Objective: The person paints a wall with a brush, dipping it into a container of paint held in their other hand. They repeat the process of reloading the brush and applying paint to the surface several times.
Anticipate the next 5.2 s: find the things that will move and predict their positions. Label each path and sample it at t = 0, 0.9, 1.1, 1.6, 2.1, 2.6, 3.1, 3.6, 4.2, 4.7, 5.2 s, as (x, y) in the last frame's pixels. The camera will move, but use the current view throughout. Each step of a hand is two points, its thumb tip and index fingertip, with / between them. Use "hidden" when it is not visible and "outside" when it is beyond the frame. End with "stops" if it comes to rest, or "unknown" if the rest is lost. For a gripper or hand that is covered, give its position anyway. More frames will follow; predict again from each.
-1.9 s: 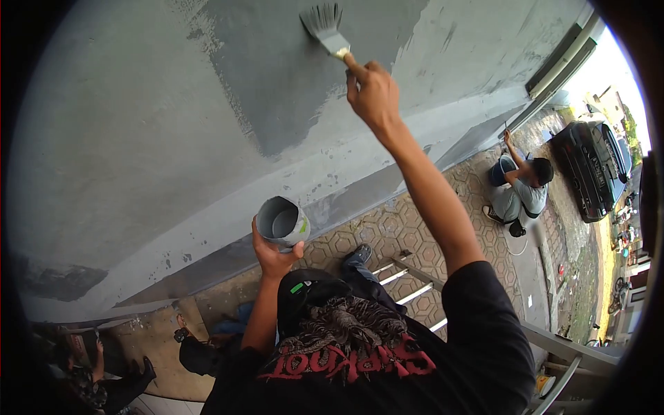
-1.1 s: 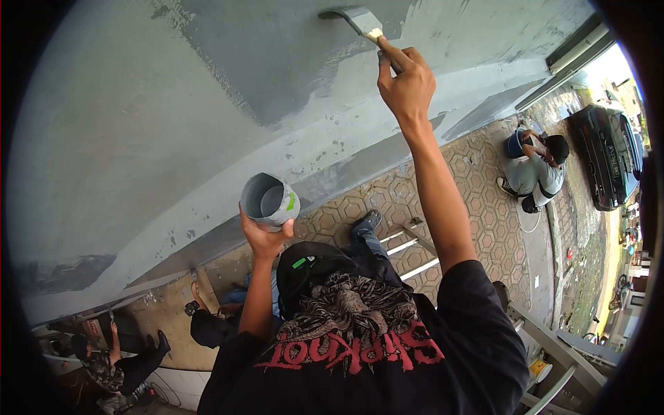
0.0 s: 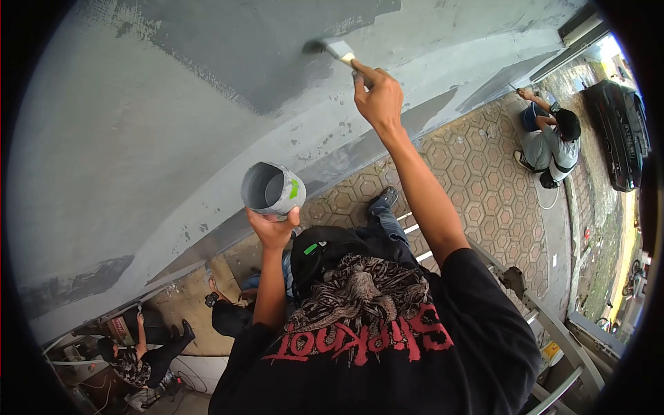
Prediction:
wooden-handled paintbrush: (347, 57) (330, 94) (345, 74) (336, 75) (349, 77) (354, 58) (399, 37) (345, 57) (419, 45) (359, 66) (391, 52)
gray paint cup with green mark: (273, 190) (277, 186) (280, 181) (265, 195) (273, 185) (270, 185) (277, 177) (279, 172) (285, 174) (280, 187) (274, 190)
left hand: (295, 208)/(260, 181) (300, 204)/(263, 176) (302, 199)/(267, 173) (290, 211)/(252, 186) (294, 204)/(260, 176) (291, 202)/(256, 176) (297, 194)/(264, 168) (300, 189)/(267, 163) (306, 194)/(271, 164) (300, 205)/(266, 176) (296, 208)/(259, 181)
right hand: (358, 78)/(355, 64) (344, 110)/(340, 101) (356, 90)/(353, 82) (344, 96)/(344, 85) (360, 94)/(358, 85) (361, 77)/(360, 69) (409, 52)/(407, 47) (364, 73)/(362, 63) (420, 64)/(420, 57) (377, 81)/(372, 74) (395, 70)/(396, 61)

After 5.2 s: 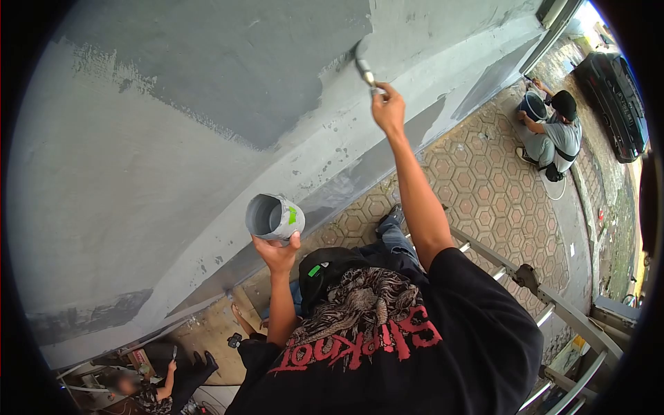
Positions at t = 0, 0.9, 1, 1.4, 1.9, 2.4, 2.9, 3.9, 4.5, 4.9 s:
wooden-handled paintbrush: (368, 76) (356, 78) (336, 88) (353, 86) (398, 71) (379, 99) (332, 243) (230, 273) (257, 250) (275, 220)
gray paint cup with green mark: (275, 219) (291, 203) (292, 202) (303, 196) (294, 199) (299, 204) (294, 237) (285, 234) (302, 221) (306, 205)
left hand: (296, 233)/(261, 212) (312, 219)/(277, 195) (312, 218)/(276, 194) (322, 214)/(289, 187) (315, 215)/(280, 191) (315, 221)/(280, 193) (304, 257)/(275, 223) (300, 253)/(263, 223) (316, 243)/(280, 209) (322, 228)/(285, 197)
right hand: (375, 92)/(375, 83) (366, 93)/(365, 85) (348, 106)/(345, 98) (364, 100)/(361, 95) (404, 87)/(404, 81) (407, 122)/(394, 99) (390, 246)/(346, 241) (244, 275)/(222, 253) (271, 252)/(254, 225) (285, 206)/(275, 174)

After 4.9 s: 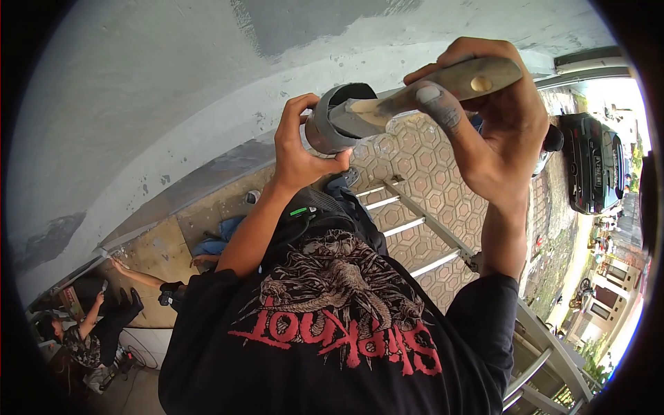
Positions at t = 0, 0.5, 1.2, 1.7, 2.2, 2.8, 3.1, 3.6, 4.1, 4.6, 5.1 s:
wooden-handled paintbrush: (389, 107) (424, 117) (428, 92) (414, 79) (411, 50) (457, 20) (486, 35) (394, 29) (448, 38) (388, 31) (459, 29)
gray paint cup with green mark: (340, 119) (355, 131) (357, 126) (343, 123) (314, 100) (336, 97) (346, 96) (283, 140) (269, 162) (277, 155) (286, 151)
left hand: (347, 152)/(319, 101) (357, 158)/(337, 106) (356, 158)/(338, 104) (342, 154)/(321, 100) (323, 122)/(296, 90) (355, 111)/(321, 94) (365, 110)/(333, 92) (304, 151)/(265, 137) (293, 170)/(244, 161) (300, 163)/(254, 151) (308, 160)/(261, 147)
right hand: (422, 94)/(434, 51) (489, 97)/(501, 60) (488, 85)/(508, 46) (492, 77)/(522, 21) (467, 50)/(479, 40) (473, 35)/(480, 42) (488, 53)/(493, 63) (402, 59)/(403, 48) (444, 60)/(446, 52) (399, 63)/(400, 57) (455, 53)/(457, 47)

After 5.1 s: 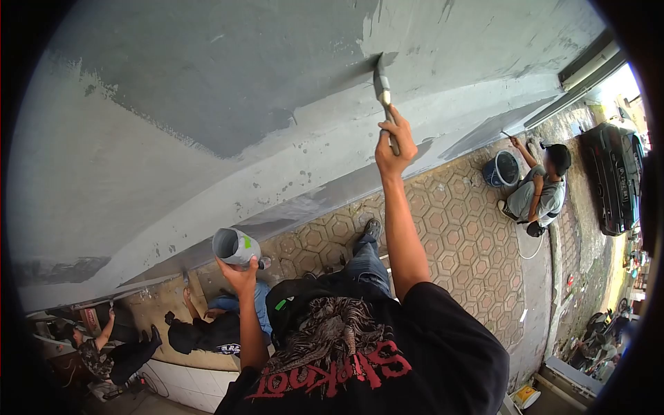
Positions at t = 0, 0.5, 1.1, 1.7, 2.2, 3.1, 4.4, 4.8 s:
wooden-handled paintbrush: (385, 96) (342, 95) (315, 81) (425, 70) (316, 97) (320, 103) (297, 141) (380, 118)
gray paint cup with green mark: (237, 249) (235, 250) (236, 252) (230, 254) (237, 247) (245, 238) (235, 261) (243, 260)
left hand: (253, 257)/(219, 244) (252, 259)/(218, 247) (252, 260)/(220, 250) (248, 263)/(214, 252) (255, 256)/(220, 243) (261, 247)/(230, 232) (252, 268)/(221, 260) (260, 269)/(229, 258)
right hand: (386, 128)/(383, 122) (357, 130)/(352, 127) (336, 119)/(330, 116) (422, 99)/(418, 95) (343, 129)/(338, 128) (337, 134)/(335, 134) (310, 172)/(306, 171) (378, 142)/(374, 142)

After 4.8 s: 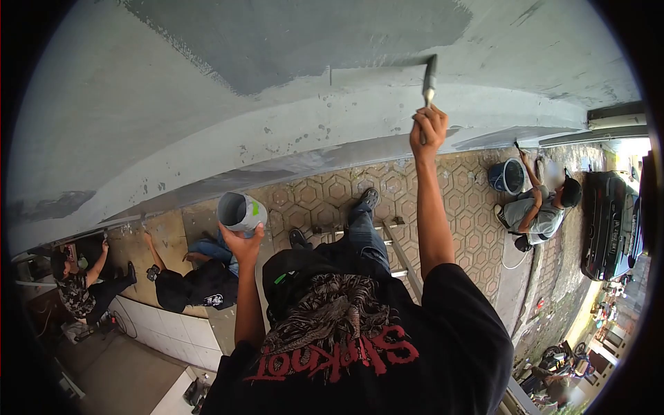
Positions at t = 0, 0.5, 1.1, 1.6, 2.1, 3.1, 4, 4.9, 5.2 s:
wooden-handled paintbrush: (428, 93) (296, 112) (407, 93) (290, 117) (412, 111) (372, 119) (370, 122) (354, 76) (342, 114)
gray paint cup with green mark: (242, 213) (237, 221) (248, 214) (240, 215) (248, 205) (228, 201) (237, 197) (236, 208) (239, 210)
left hand: (259, 225)/(226, 208) (254, 230)/(222, 215) (266, 225)/(232, 208) (258, 225)/(226, 212) (265, 215)/(233, 202) (244, 215)/(213, 194) (255, 211)/(221, 188) (254, 222)/(222, 203) (258, 225)/(225, 206)
right hand: (419, 118)/(416, 116) (304, 149)/(302, 148) (398, 117)/(395, 116) (300, 149)/(300, 151) (419, 128)/(419, 121) (364, 155)/(366, 144) (373, 134)/(364, 133) (358, 98)/(348, 105) (347, 126)/(342, 134)

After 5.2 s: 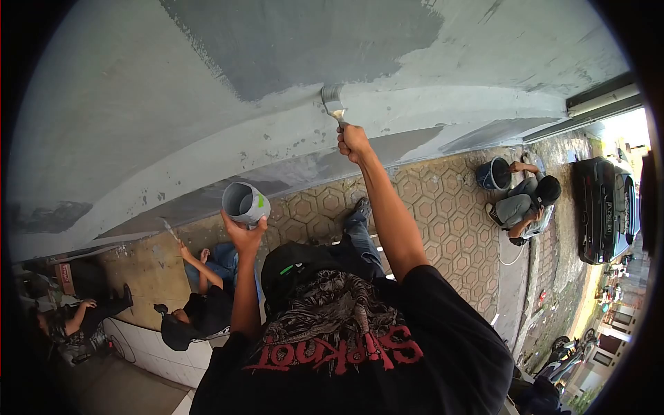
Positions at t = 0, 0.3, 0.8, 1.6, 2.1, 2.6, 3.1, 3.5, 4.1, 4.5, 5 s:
wooden-handled paintbrush: (337, 114) (347, 56) (356, 126) (341, 104) (293, 114) (356, 106) (255, 140) (351, 114) (324, 120) (278, 126) (275, 122)
gray paint cup with green mark: (246, 203) (243, 206) (238, 212) (233, 205) (229, 212) (229, 212) (216, 224) (215, 222) (212, 229) stops
left hand: (264, 217)/(231, 201) (261, 219)/(230, 203) (254, 222)/(222, 208) (249, 217)/(219, 201) (247, 223)/(216, 208) (246, 223)/(216, 208) (234, 232)/(204, 220) (233, 230)/(202, 220) (228, 235)/(200, 227) stops
right hand: (342, 125)/(338, 133) (353, 79)/(343, 91) (351, 141)/(346, 146) (345, 122)/(347, 111) (294, 132)/(297, 117) (355, 123)/(359, 113) (269, 154)/(265, 137) (350, 131)/(357, 117) (318, 142)/(323, 126) (294, 145)/(291, 127) (282, 147)/(282, 129)

